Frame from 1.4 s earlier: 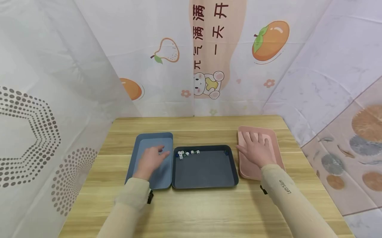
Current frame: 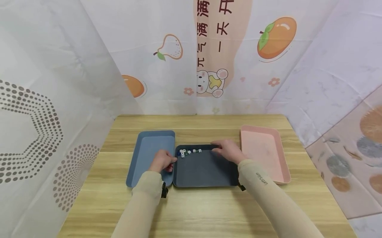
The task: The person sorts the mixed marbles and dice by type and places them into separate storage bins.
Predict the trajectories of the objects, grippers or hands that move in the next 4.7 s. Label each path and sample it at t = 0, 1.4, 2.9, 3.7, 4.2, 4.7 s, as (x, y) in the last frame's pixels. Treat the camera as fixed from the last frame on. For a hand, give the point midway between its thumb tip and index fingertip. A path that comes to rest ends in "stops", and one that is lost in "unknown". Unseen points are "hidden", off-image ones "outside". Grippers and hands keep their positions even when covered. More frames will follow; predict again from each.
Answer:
small white die: (200, 150) (200, 150) (203, 154) (204, 154) (209, 146) (224, 139)
right hand: (211, 148) (200, 153) (201, 155) (203, 155) (208, 148) (224, 141)

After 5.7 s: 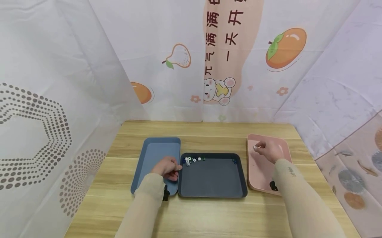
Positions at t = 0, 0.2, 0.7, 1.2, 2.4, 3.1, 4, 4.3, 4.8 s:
right hand: (255, 150) (257, 151) (258, 154) (255, 155) (254, 157) (255, 154) (239, 140) (233, 140) (225, 143)

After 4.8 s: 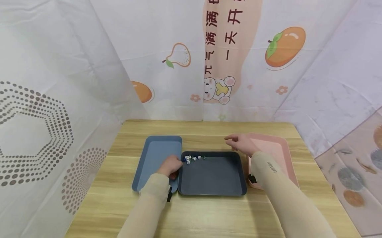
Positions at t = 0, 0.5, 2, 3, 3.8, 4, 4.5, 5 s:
right hand: (225, 141) (217, 144) (202, 156) (201, 161) (197, 161) (197, 162) (197, 163) (197, 165)

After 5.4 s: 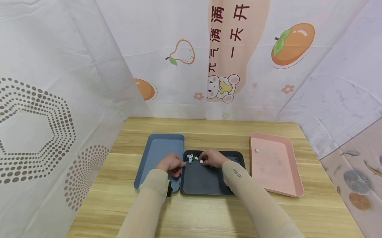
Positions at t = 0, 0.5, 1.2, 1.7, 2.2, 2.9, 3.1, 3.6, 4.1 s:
small white die: (201, 161) (202, 162) (209, 157) (217, 152) (227, 148) (241, 147) (246, 147) (257, 149) (263, 153)
right hand: (200, 164) (199, 164) (207, 159) (216, 154) (226, 149) (240, 148) (245, 148) (255, 151) (263, 155)

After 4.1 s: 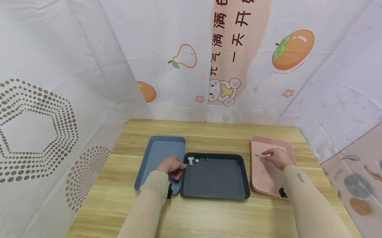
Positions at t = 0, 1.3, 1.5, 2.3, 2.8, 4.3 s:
right hand: (263, 158) (265, 164) (264, 164) (263, 160) (252, 149) (206, 153)

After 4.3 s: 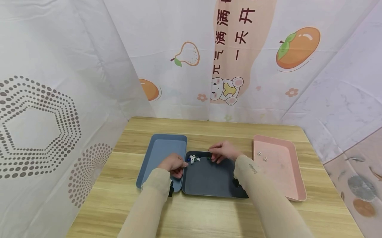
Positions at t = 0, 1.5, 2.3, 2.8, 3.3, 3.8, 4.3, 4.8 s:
small white die: (199, 159) (199, 159) (200, 162) (201, 162) (212, 153) (226, 147) (240, 146) (252, 149)
right hand: (208, 151) (197, 162) (198, 166) (199, 165) (209, 154) (224, 149) (239, 146) (251, 152)

